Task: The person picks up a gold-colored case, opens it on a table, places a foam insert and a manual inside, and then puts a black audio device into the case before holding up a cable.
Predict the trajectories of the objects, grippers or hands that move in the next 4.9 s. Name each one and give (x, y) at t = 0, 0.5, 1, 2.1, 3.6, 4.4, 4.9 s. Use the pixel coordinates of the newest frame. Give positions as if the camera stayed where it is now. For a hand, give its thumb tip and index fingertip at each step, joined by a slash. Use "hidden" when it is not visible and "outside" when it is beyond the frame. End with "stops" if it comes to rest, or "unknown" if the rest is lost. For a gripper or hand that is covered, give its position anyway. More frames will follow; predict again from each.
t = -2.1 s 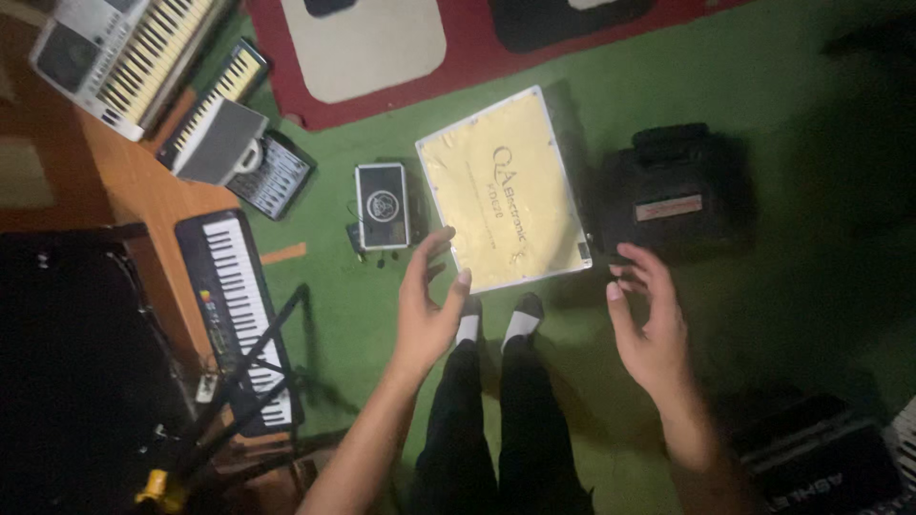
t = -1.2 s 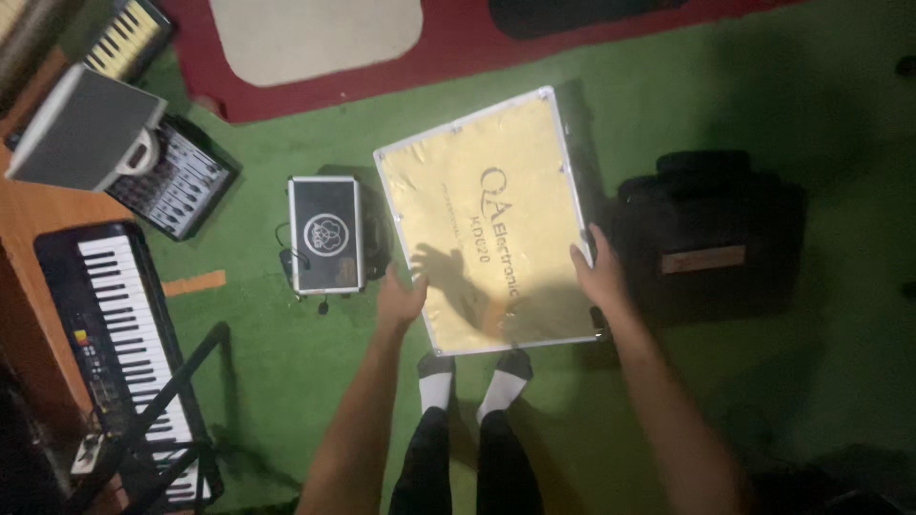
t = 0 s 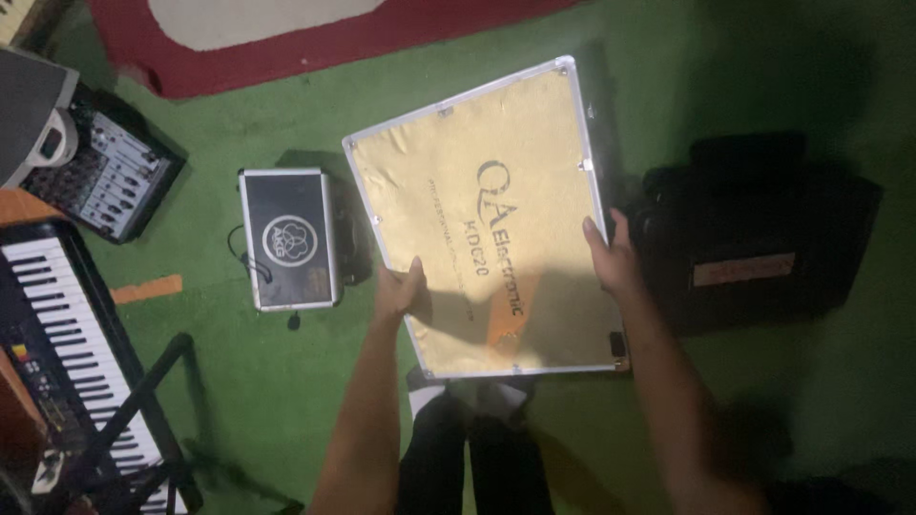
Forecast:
gold-colored case with aluminum trim: (490, 232) (484, 229) (443, 372) hidden outside outside outside
left hand: (417, 263)/(415, 255) (394, 259)/(358, 258) (229, 451)/(160, 380) unknown
right hand: (585, 220)/(614, 208) (608, 244)/(637, 227) (716, 387)/(736, 305) unknown

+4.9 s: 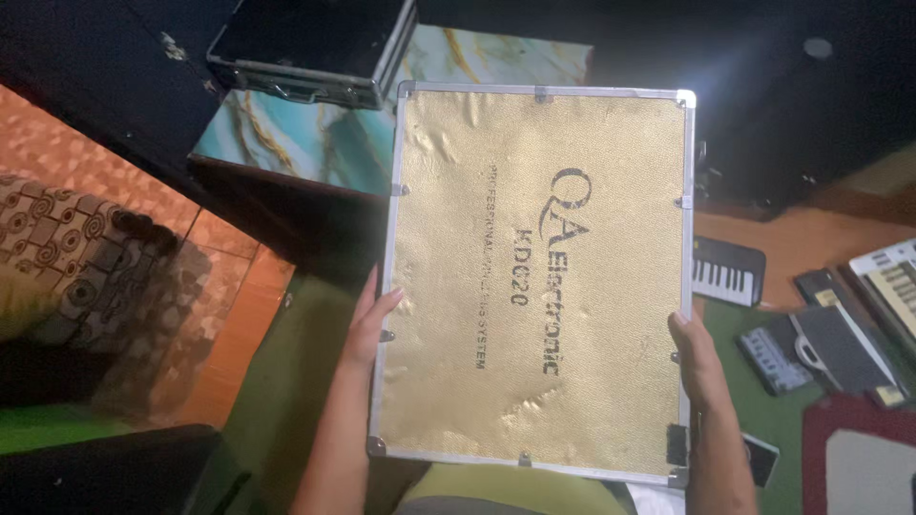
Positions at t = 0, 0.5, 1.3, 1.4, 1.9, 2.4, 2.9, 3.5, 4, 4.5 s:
gold-colored case with aluminum trim: (537, 276) (543, 245) (533, 208) (530, 207) (513, 225) (510, 210) (506, 207) (506, 191) (503, 193) (491, 192)
left hand: (396, 291)/(388, 259) (403, 275)/(394, 242) (384, 202)/(379, 178) (383, 193)/(384, 169) (396, 204)/(392, 175) (410, 193)/(404, 163) (413, 197)/(404, 159) (488, 276)/(488, 228) (492, 274)/(488, 230) (543, 309)/(535, 247)
right hand: (678, 316)/(673, 297) (685, 277)/(679, 257) (661, 275)/(651, 279) (655, 276)/(649, 282) (630, 279)/(628, 289) (613, 260)/(609, 263) (602, 253)/(613, 245) (522, 266)/(536, 233) (519, 263)/(536, 230) (541, 255)/(573, 224)

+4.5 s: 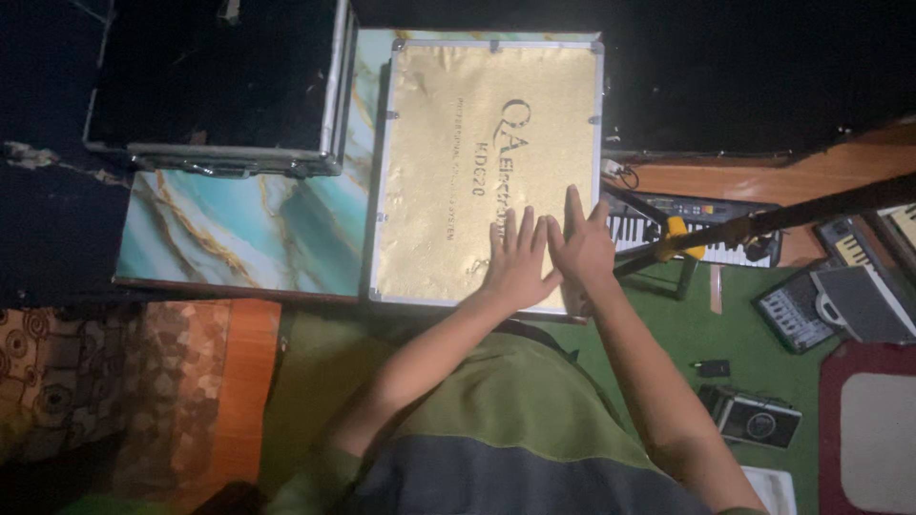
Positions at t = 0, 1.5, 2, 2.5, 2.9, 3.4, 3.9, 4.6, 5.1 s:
gold-colored case with aluminum trim: (488, 172) (484, 171) (499, 194) (499, 214) (494, 200) (485, 184) (485, 182) (502, 193) (513, 209)
left hand: (563, 274)/(542, 216) (575, 305)/(566, 229) (490, 228)/(451, 181) (455, 222)/(398, 176) (451, 198)/(413, 141) (449, 174)/(428, 120) (500, 247)/(477, 200) (480, 262)/(427, 229) (486, 274)/(431, 240)
right hand: (550, 222)/(574, 186) (573, 226)/(578, 205) (556, 227)/(586, 185) (548, 237)/(587, 200) (537, 255)/(578, 226) (513, 257)/(560, 228) (514, 224)/(530, 180) (539, 169)/(564, 124) (547, 175)/(580, 122)

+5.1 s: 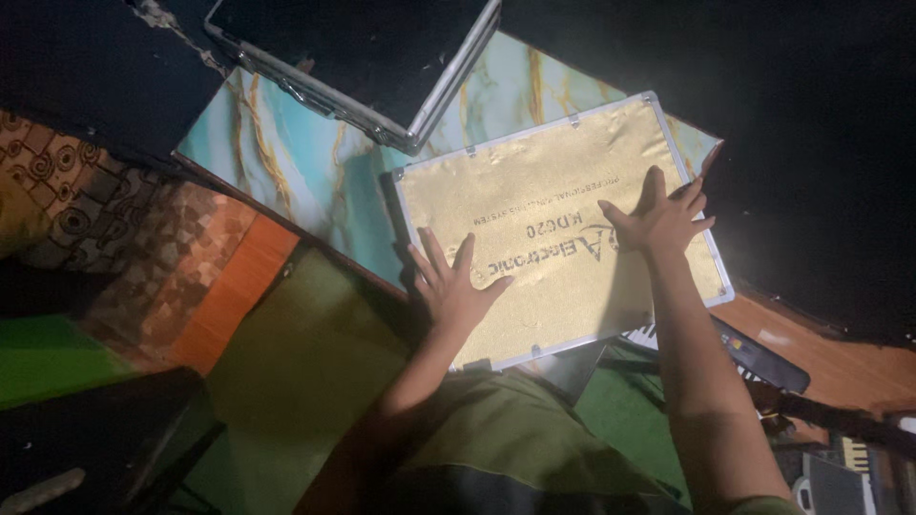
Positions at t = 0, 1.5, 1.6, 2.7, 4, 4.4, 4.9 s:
gold-colored case with aluminum trim: (558, 232) (529, 197) (529, 192) (520, 186) (519, 168) (516, 177) (515, 191)
left hand: (510, 284)/(469, 232) (466, 181)/(461, 139) (465, 178)/(459, 133) (389, 181)/(383, 169) (409, 219)/(409, 188) (411, 243)/(406, 195) (401, 240)/(405, 200)
right hand: (602, 211)/(653, 171) (586, 232)/(649, 218) (586, 231)/(647, 215) (600, 270)/(643, 255) (579, 278)/(599, 256) (568, 293)/(593, 265) (572, 297)/(597, 270)

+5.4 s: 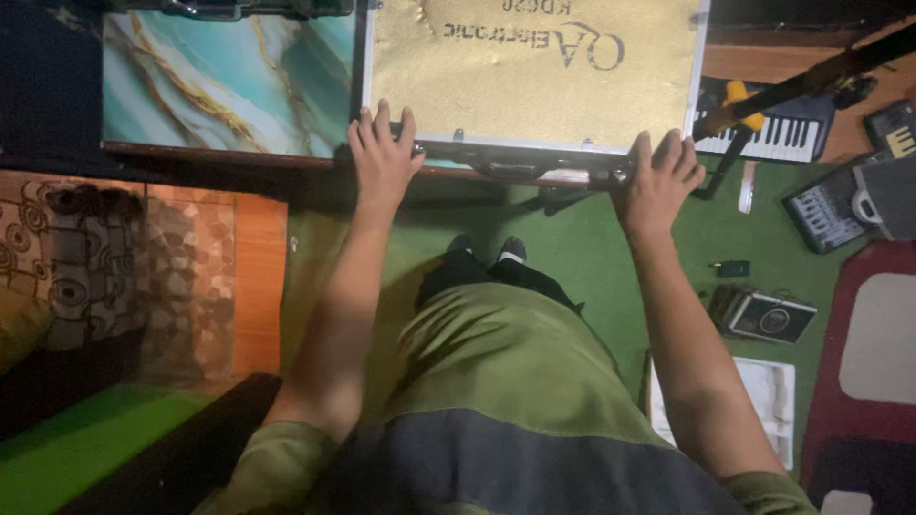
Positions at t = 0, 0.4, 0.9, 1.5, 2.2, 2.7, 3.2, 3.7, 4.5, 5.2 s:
gold-colored case with aluminum trim: (530, 64) (526, 73) (530, 77) (539, 81) (548, 69) (549, 31) (567, 43) (622, 64) outside outside
left hand: (421, 159)/(405, 110) (418, 160)/(402, 108) (408, 151)/(403, 116) (421, 150)/(428, 108) (429, 136)/(430, 105) (424, 145)/(373, 105) (429, 153)/(372, 105) (452, 133)/(422, 75) outside outside
right hand: (610, 180)/(645, 135) (613, 189)/(641, 140) (639, 162)/(646, 145) (645, 159)/(653, 142) (648, 158)/(662, 140) (653, 172)/(698, 146) (683, 194)/(721, 168) (760, 187)/(889, 145) outside unknown

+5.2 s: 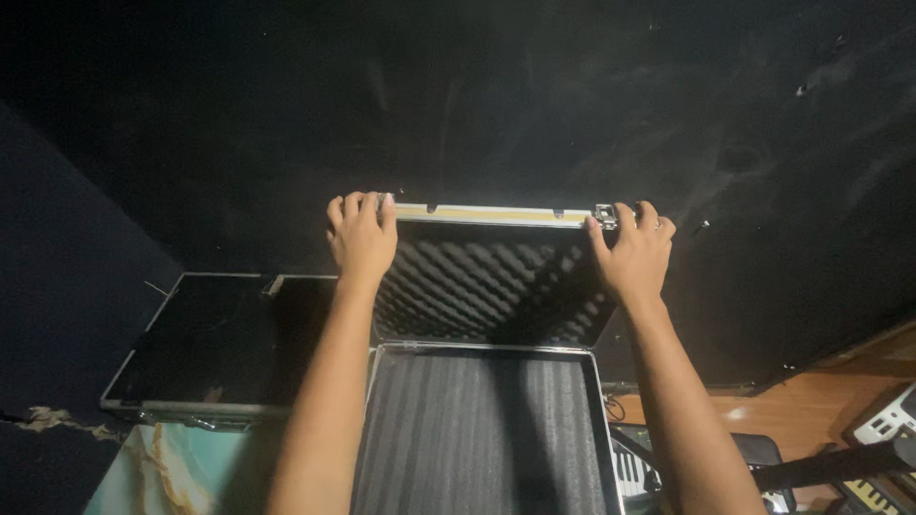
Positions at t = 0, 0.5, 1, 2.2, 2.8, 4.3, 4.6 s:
gold-colored case with aluminum trim: (487, 358) (492, 364) (486, 370) (477, 381) stops
left hand: (389, 201)/(378, 199) (412, 215)/(399, 198) (413, 232)/(398, 189) (430, 250)/(413, 210) (427, 437)/(410, 397) outside outside
right hand: (589, 221)/(617, 205) (589, 233)/(608, 204) (586, 249)/(607, 199) (566, 270)/(579, 220) (544, 430)/(548, 393) outside outside

